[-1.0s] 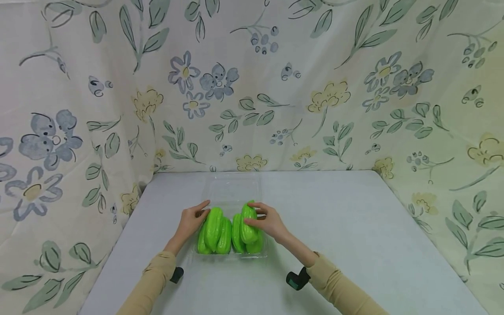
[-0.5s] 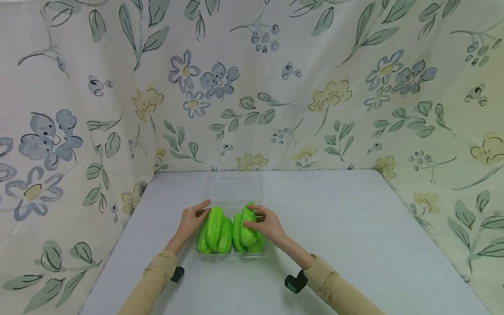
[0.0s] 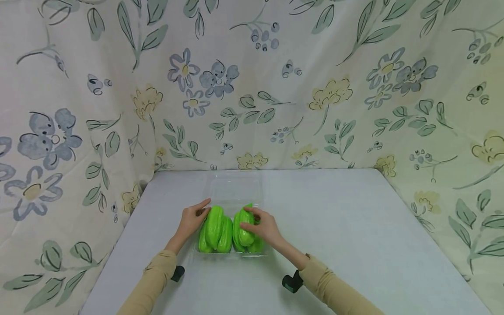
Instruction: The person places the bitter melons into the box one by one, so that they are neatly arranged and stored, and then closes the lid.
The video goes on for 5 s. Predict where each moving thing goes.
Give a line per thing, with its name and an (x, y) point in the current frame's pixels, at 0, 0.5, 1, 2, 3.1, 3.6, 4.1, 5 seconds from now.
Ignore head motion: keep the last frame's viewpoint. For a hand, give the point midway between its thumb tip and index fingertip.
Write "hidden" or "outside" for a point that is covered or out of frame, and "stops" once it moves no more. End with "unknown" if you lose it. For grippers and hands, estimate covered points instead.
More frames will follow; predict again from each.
clear plastic clamshell box: (232, 228) (232, 228) (232, 228) (232, 228) (241, 230) (252, 226) (256, 228) (256, 228)
green bitter melon: (246, 227) (246, 227) (245, 226) (246, 226) (256, 228) (266, 223) (270, 225) (270, 223)
left hand: (209, 205) (209, 205) (209, 205) (195, 194) (207, 198) (217, 197) (219, 206) (219, 256)
right hand: (241, 218) (241, 217) (241, 217) (261, 199) (272, 196) (287, 194) (290, 207) (291, 213)

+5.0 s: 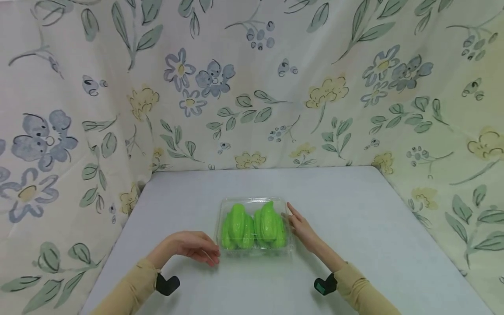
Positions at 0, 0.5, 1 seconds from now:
clear plastic clamshell box: (254, 227) (255, 225) (260, 209)
green bitter melon: (269, 222) (269, 221) (275, 206)
left hand: (217, 255) (220, 251) (228, 229)
right hand: (289, 211) (292, 247) (292, 230)

